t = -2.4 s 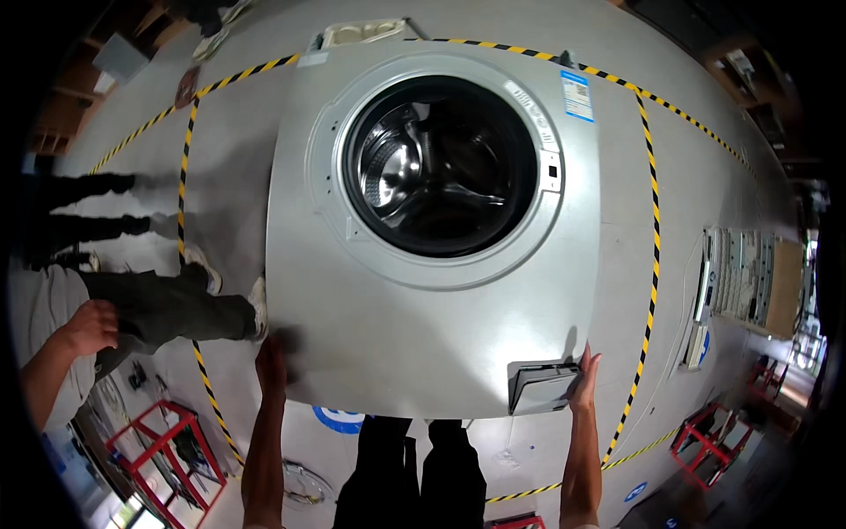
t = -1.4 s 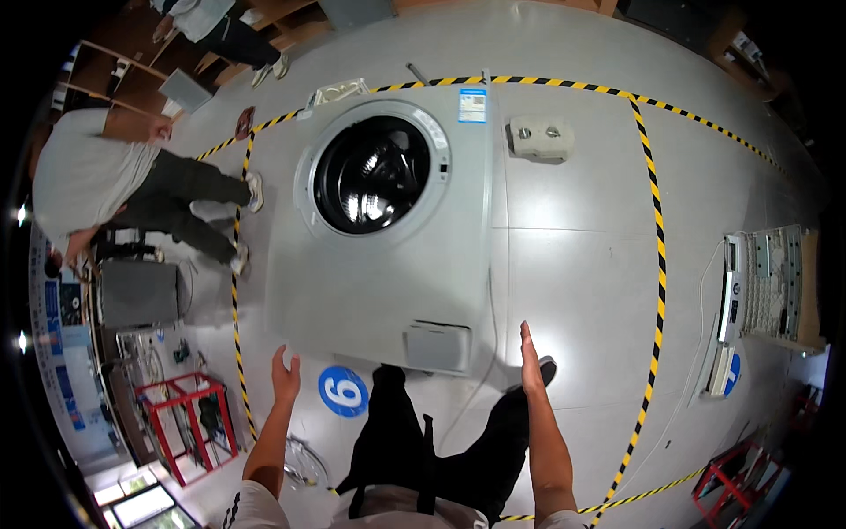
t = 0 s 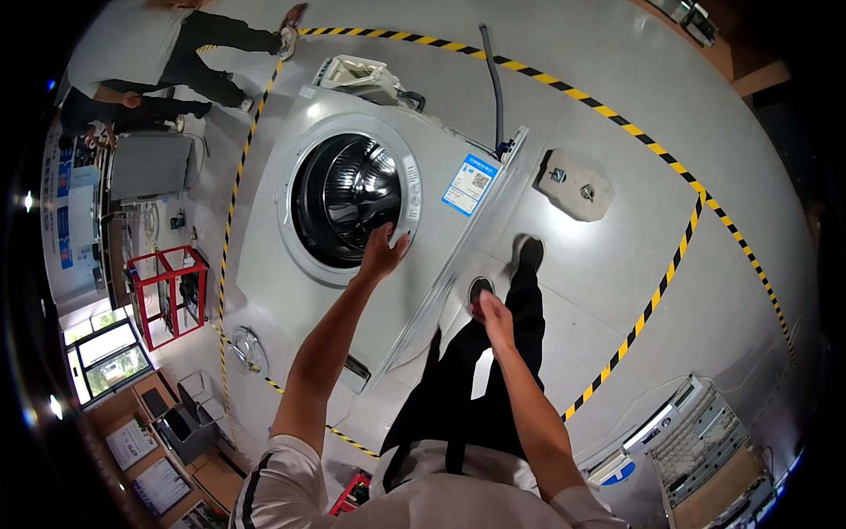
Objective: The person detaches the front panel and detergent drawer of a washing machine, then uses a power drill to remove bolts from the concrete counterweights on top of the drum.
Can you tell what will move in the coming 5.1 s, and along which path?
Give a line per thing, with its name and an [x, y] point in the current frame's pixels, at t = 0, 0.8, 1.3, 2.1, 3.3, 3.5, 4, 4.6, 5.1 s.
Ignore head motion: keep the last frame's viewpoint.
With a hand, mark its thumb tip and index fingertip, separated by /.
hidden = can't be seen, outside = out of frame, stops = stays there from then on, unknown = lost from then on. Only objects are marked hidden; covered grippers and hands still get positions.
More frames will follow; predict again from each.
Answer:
silver washing machine front panel: [346, 271] [355, 261] [348, 260] [356, 246] [348, 245] [354, 239] [358, 241] [353, 238] [328, 233]
left hand: [403, 237]/[392, 228] [400, 208]/[398, 225] [400, 215]/[401, 231] [417, 209]/[410, 229] [397, 214]/[399, 224] [402, 212]/[404, 223] [396, 218]/[402, 230] [389, 214]/[398, 226] [395, 211]/[400, 232]
right hand: [483, 296]/[481, 292] [449, 244]/[467, 237] [454, 247]/[471, 237] [457, 238]/[481, 227] [455, 206]/[491, 205] [462, 204]/[496, 199] [474, 197]/[499, 186] [469, 195]/[495, 180] [483, 188]/[506, 181]

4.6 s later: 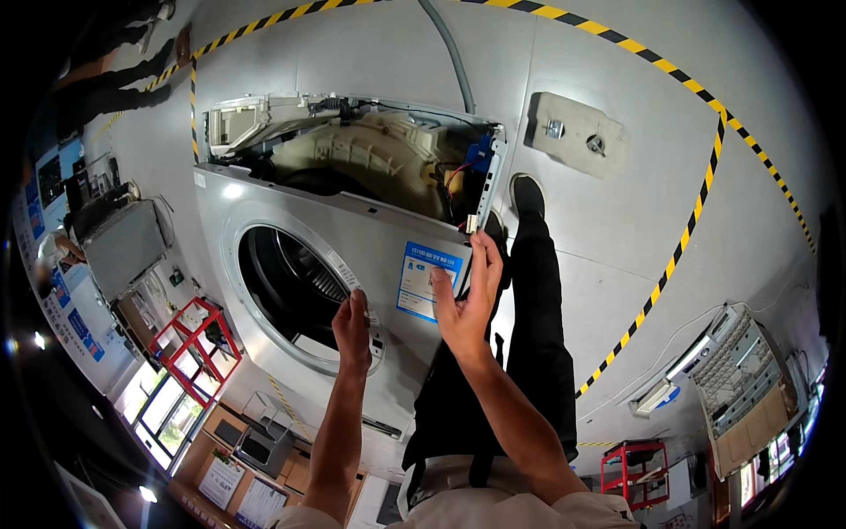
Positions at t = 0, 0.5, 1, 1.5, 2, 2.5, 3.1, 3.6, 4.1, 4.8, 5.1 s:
silver washing machine front panel: [330, 307] [286, 318] [284, 317] [287, 321] [281, 325] [274, 338] [287, 348] [285, 353] [285, 354] [292, 351] [299, 348]
red wire harness with white connector: [472, 221] [472, 221] [472, 221] [472, 221] [472, 221] [472, 221] [472, 221] [472, 338] [474, 339] [477, 321] [476, 309]
left hand: [353, 292]/[369, 296] [359, 283]/[374, 300] [282, 207]/[295, 211] [278, 223]/[293, 224] [269, 251]/[279, 243] [258, 286]/[266, 279] [246, 294]/[252, 290] [241, 297]/[247, 289] [243, 297]/[250, 289] [246, 287]/[255, 285] [249, 286]/[258, 285]
right hand: [439, 270]/[471, 236] [455, 260]/[488, 226] [463, 262]/[492, 230] [469, 287]/[494, 252] [467, 326]/[502, 286] [463, 369]/[491, 330] [457, 385]/[483, 346] [469, 386]/[480, 343] [473, 381]/[475, 336] [484, 368]/[471, 329] [492, 320]/[467, 325]

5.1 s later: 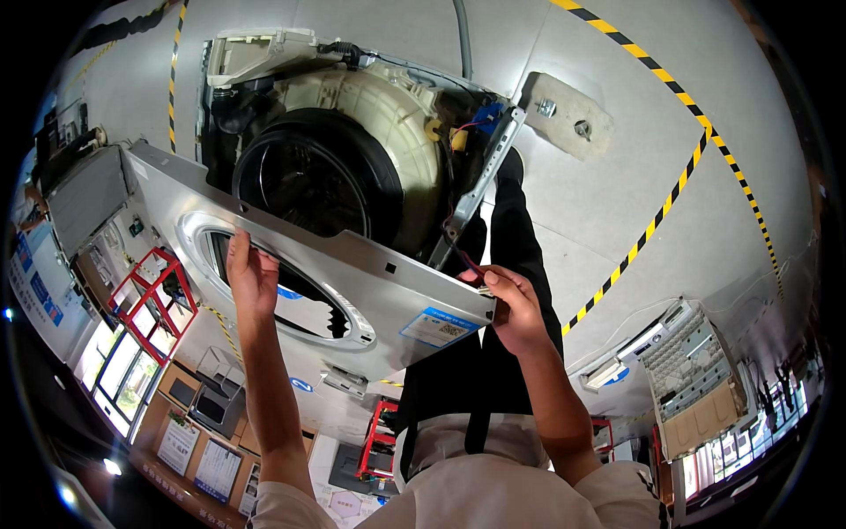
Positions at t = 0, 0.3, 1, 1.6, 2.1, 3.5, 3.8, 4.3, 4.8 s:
silver washing machine front panel: [288, 296] [292, 296] [300, 299] [303, 292] [299, 290] [314, 266] [317, 264] [316, 264] [306, 263]
red wire harness with white connector: [471, 264] [484, 226] [444, 179] [403, 194] [375, 133] [375, 133] [375, 133] [375, 133] hidden
left hand: [239, 228]/[248, 228] [242, 229]/[251, 231] [244, 229]/[252, 244] [247, 230]/[256, 237] [253, 216]/[259, 225] [288, 161]/[297, 161] [289, 158]/[300, 160] [295, 157]/[306, 160] [318, 180]/[320, 182]
right hand: [493, 273]/[468, 277] [501, 248]/[482, 237] [468, 192]/[449, 179] [396, 199]/[398, 191] [533, 195]/[513, 184] [477, 234]/[479, 218] [475, 232]/[475, 234] [479, 229]/[475, 235] [490, 224]/[480, 230]

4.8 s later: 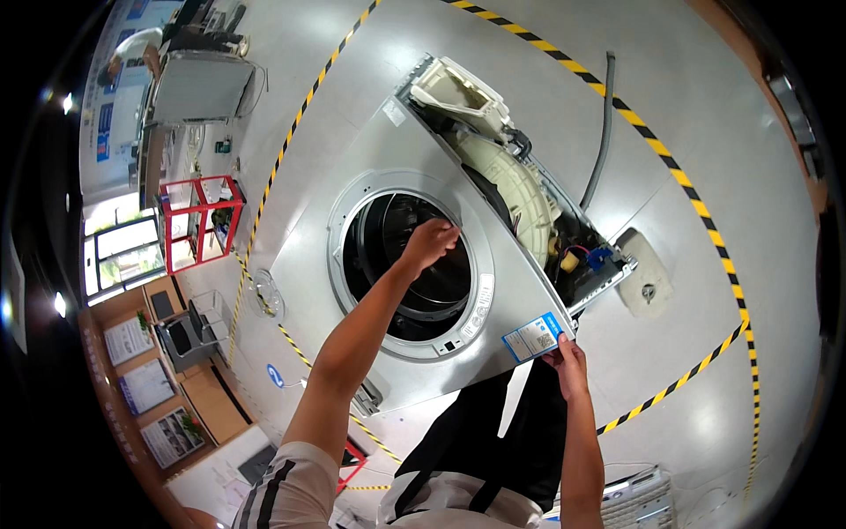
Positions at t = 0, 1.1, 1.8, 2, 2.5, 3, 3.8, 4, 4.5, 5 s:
silver washing machine front panel: [383, 284] [396, 299] [396, 299] [396, 299] [395, 293] [396, 300] [385, 310] [379, 311] [378, 306] [385, 303]
gray drain filter cover with frame: [366, 397] [366, 397] [366, 397] [366, 397] [366, 397] [367, 391] [369, 392] [362, 394] [352, 395] [348, 398]
left hand: [456, 230]/[452, 232] [510, 395]/[507, 386] [477, 428]/[477, 422] [449, 437]/[449, 431] [377, 410]/[368, 406] [377, 396]/[367, 387] [376, 400]/[363, 390] [374, 401]/[354, 394] [366, 406]/[350, 398] [356, 411]/[355, 403]
right hand: [563, 335]/[551, 337] [602, 365]/[602, 365] [545, 362]/[551, 362] [454, 333]/[465, 331] [383, 288]/[408, 274] [377, 292]/[404, 276] [367, 296]/[387, 285] [360, 297]/[381, 284] [361, 298]/[385, 285] [366, 297]/[391, 284]

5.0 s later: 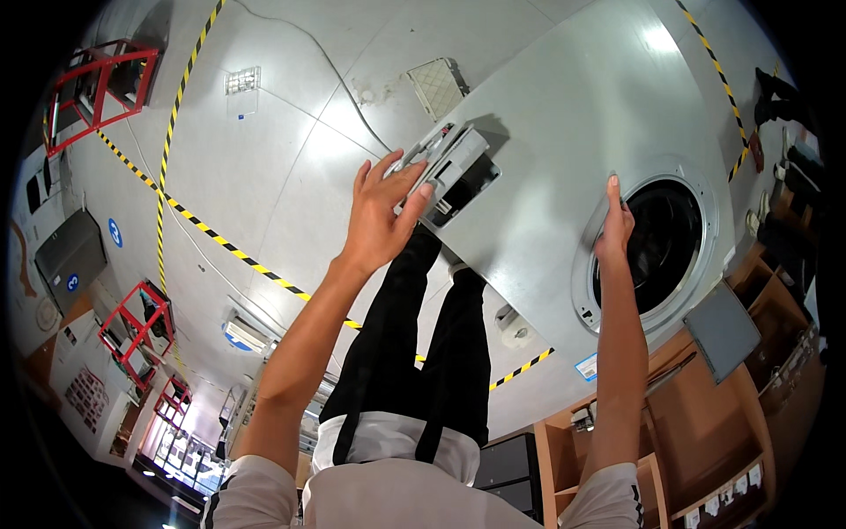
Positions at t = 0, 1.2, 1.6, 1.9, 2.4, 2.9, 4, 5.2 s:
silver washing machine front panel: [582, 179] [576, 186] [580, 183] [575, 190] [569, 193] [572, 185] [571, 200] [576, 204]
gray drain filter cover with frame: [452, 169] [448, 174] [455, 196] [455, 196] [455, 196] [455, 196] [464, 179] [524, 199]
left hand: [427, 194]/[422, 166] [424, 194]/[417, 171] [437, 241]/[402, 195] [414, 222]/[383, 189] [423, 222]/[402, 189] [444, 225]/[441, 219] [433, 213]/[405, 160] [479, 234]/[489, 167]
right hand: [612, 180]/[602, 189] [617, 172]/[610, 184] [620, 174]/[611, 185] [622, 173]/[611, 178] [630, 174]/[616, 171] [633, 172]/[616, 165] [623, 156]/[613, 163] [612, 153]/[614, 171]

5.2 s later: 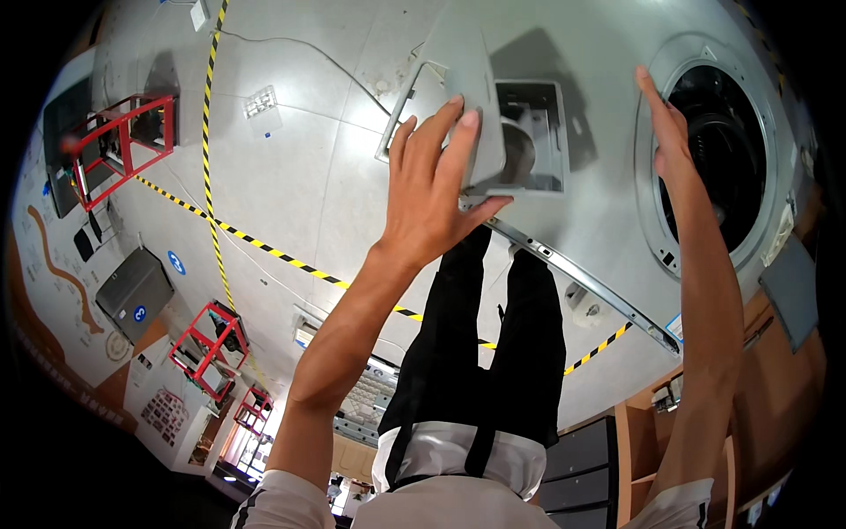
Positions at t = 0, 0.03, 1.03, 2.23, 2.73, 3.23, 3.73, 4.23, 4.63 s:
silver washing machine front panel: [615, 145] [616, 146] [601, 137] [603, 138] [605, 145] [610, 122] stops
gray drain filter cover with frame: [502, 130] [502, 125] [436, 114] [424, 120] [470, 127] [484, 158] [476, 187] [465, 187] [463, 162]
left hand: [492, 197]/[459, 107] [490, 193]/[458, 103] [422, 171]/[392, 116] [416, 169]/[373, 120] [436, 182]/[433, 128] [434, 206]/[456, 176] [445, 182]/[432, 150] [470, 179]/[439, 145] [502, 203]/[429, 121]
right hand: [637, 73]/[652, 102] [638, 73]/[653, 103] [636, 69]/[644, 97] [640, 72]/[644, 98] [633, 73]/[641, 96] [611, 108]/[609, 114] [513, 173]/[520, 142] [487, 176]/[501, 140] [506, 137]/[501, 126]

